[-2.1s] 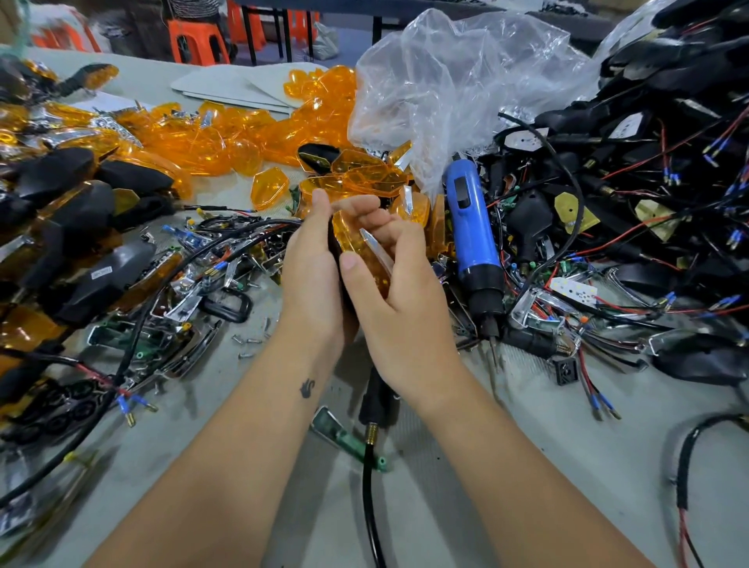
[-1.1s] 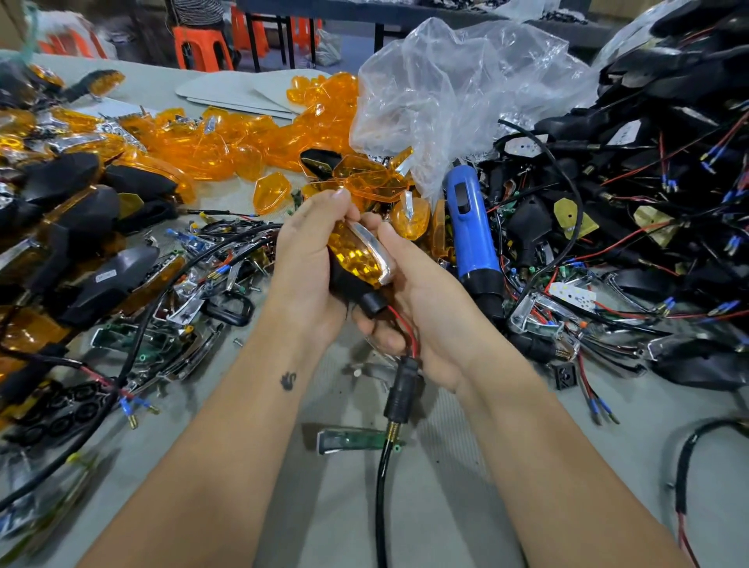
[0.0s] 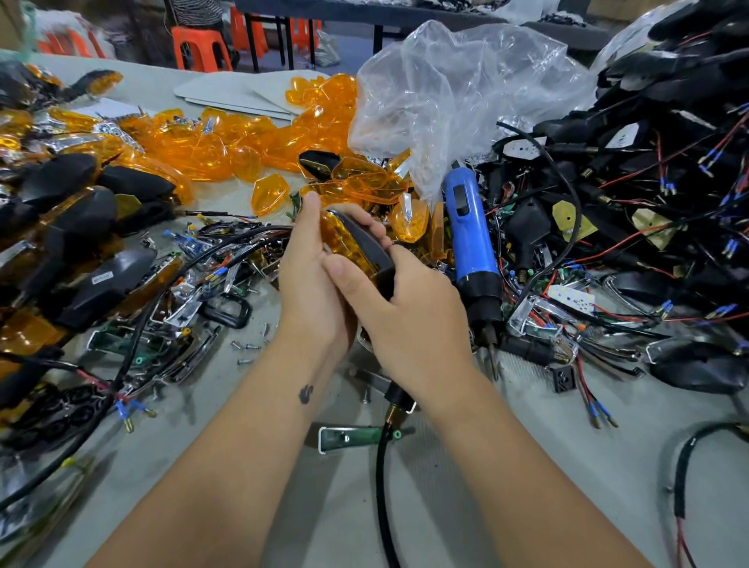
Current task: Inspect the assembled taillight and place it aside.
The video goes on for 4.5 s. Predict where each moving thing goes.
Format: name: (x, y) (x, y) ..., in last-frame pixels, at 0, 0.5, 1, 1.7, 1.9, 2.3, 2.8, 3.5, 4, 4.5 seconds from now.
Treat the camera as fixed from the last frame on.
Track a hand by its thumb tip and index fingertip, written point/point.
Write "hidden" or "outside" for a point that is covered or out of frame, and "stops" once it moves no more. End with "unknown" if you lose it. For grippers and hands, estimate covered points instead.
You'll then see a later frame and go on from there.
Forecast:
black and amber taillight with cable: (358, 248) (347, 268) (371, 255) (371, 266) (381, 265) (408, 251) (413, 260) (406, 284) (400, 280) (415, 262)
left hand: (317, 198)/(367, 229) (324, 219)/(346, 248) (346, 191)/(394, 242) (341, 186)/(378, 255) (351, 180)/(392, 253) (358, 198)/(410, 219) (420, 250)/(415, 221) (408, 224)/(453, 225) (406, 216)/(451, 230) (447, 279)/(451, 237)
right hand: (332, 255)/(355, 267) (326, 267)/(365, 285) (332, 254)/(340, 243) (346, 255)/(344, 256) (361, 259)/(363, 279) (374, 250)/(404, 250) (377, 262)/(411, 249) (416, 219)/(389, 232) (415, 207)/(390, 241) (440, 205)/(422, 265)

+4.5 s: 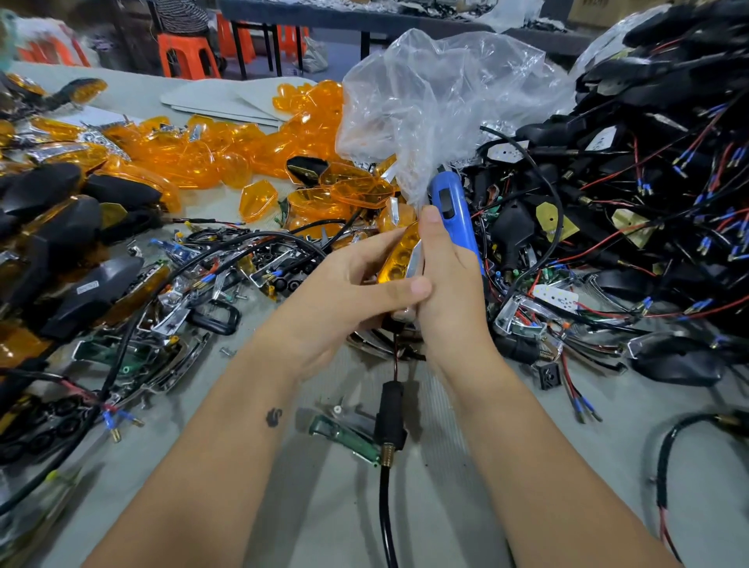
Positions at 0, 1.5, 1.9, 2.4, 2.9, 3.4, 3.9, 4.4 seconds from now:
black and amber taillight with cable: (401, 265) (381, 244) (405, 244) (359, 235) (323, 232) (359, 230) (378, 238) (351, 239)
green circuit board with chrome trim: (346, 438) (346, 438) (346, 438) (346, 438) (356, 344) (363, 329) stops
left hand: (433, 281)/(437, 240) (384, 224)/(398, 229) (377, 223)/(396, 208) (337, 210)/(348, 198) (305, 208)/(295, 204) (374, 232)/(341, 197) (352, 211)/(372, 205) (312, 189)/(348, 211)
right hand: (424, 208)/(408, 267) (379, 234)/(362, 228) (418, 217)/(385, 245) (365, 256)/(381, 231) (356, 335)/(370, 332) (342, 263)/(367, 205) (356, 232)/(358, 205) (325, 219)/(315, 219)

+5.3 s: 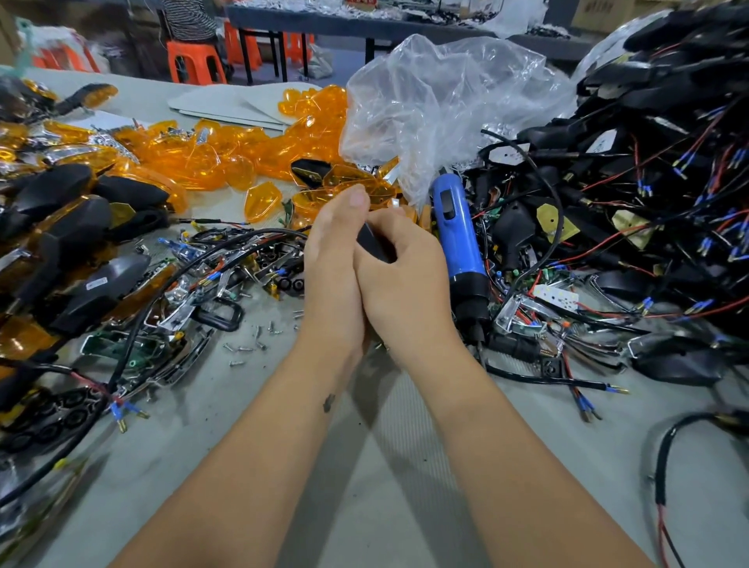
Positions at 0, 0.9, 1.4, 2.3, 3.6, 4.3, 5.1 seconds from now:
black and amber taillight with cable: (374, 244) (373, 240) (284, 236) (297, 238) (345, 253) (348, 264) (325, 264)
small silver screw: hidden hidden hidden hidden (370, 239) (360, 237) (354, 234)
left hand: (367, 195)/(381, 193) (369, 212)/(396, 207) (264, 187)/(299, 214) (273, 202)/(297, 206) (301, 209)/(344, 218) (342, 217)/(377, 229) (314, 211)/(373, 213)
right hand: (335, 230)/(340, 246) (382, 175)/(360, 219) (397, 281)/(380, 278) (402, 282)/(382, 277) (376, 237)/(379, 228) (366, 240)/(363, 231) (363, 239)/(365, 234)

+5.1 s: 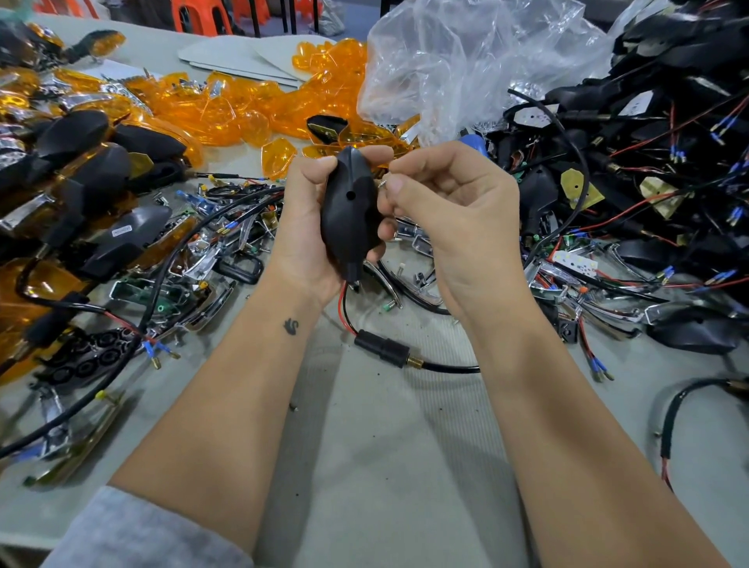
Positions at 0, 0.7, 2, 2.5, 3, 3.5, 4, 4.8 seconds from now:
black and amber taillight with cable: (350, 214) (381, 188) (361, 203) (363, 202) (381, 222) (420, 223) (411, 217) (414, 221)
left hand: (341, 159)/(402, 161) (363, 155)/(397, 143) (343, 151)/(375, 151) (355, 139)/(420, 144) (360, 146)/(413, 141) (433, 186)/(438, 194) (389, 168)/(432, 192) (391, 167)/(416, 170)
right hand: (388, 190)/(393, 183) (401, 172)/(387, 170) (433, 175)/(427, 203) (414, 175)/(392, 185) (388, 166)/(373, 181) (436, 156)/(424, 182) (405, 168)/(399, 188) (406, 176)/(398, 216)

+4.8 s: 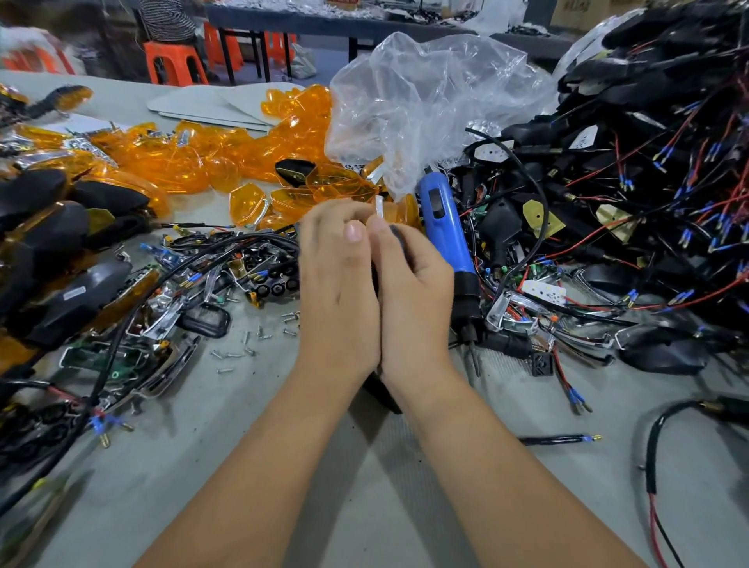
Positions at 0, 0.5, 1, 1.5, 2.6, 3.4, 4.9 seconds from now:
black and amber taillight with cable: (379, 267) (379, 281) (375, 279) (355, 263) (362, 277) (362, 271) (302, 228)
left hand: (350, 219)/(378, 217) (366, 210)/(401, 265) (355, 216)/(401, 234) (287, 207)/(350, 200) (381, 242)/(393, 209) (368, 221)/(406, 237) (333, 222)/(319, 206)
right hand: (368, 223)/(363, 262) (361, 226)/(348, 253) (371, 217)/(356, 245) (308, 262)/(327, 229) (326, 255)/(336, 257) (335, 238)/(333, 280) (390, 292)/(378, 296)

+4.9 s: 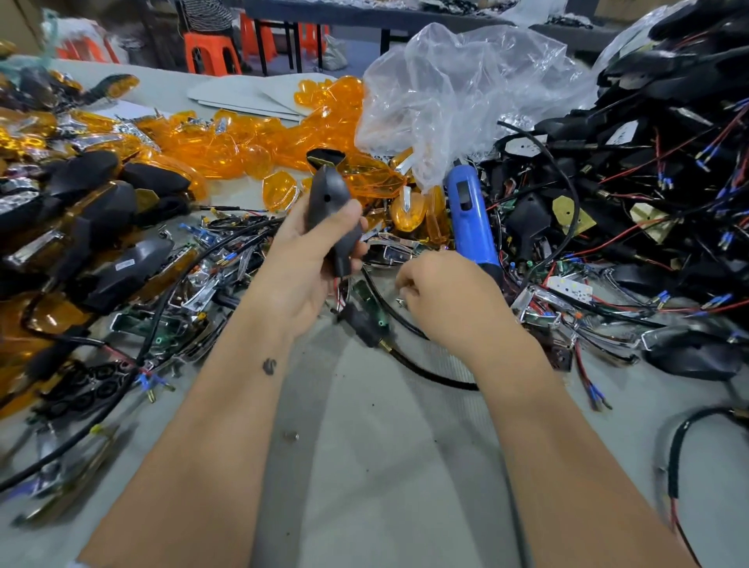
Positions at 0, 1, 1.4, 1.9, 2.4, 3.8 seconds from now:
black and amber taillight with cable: (332, 213) (369, 220) (385, 235) (387, 242) (393, 253) (372, 241)
left hand: (362, 208)/(349, 192) (389, 241)/(382, 186) (420, 245)/(414, 220) (431, 249)/(403, 235) (426, 257)/(412, 247) (406, 231)/(393, 214)
right hand: (413, 280)/(401, 284) (402, 252)/(401, 256) (412, 219)/(411, 211) (418, 222)/(413, 218) (414, 229)/(406, 220) (453, 231)/(478, 231)

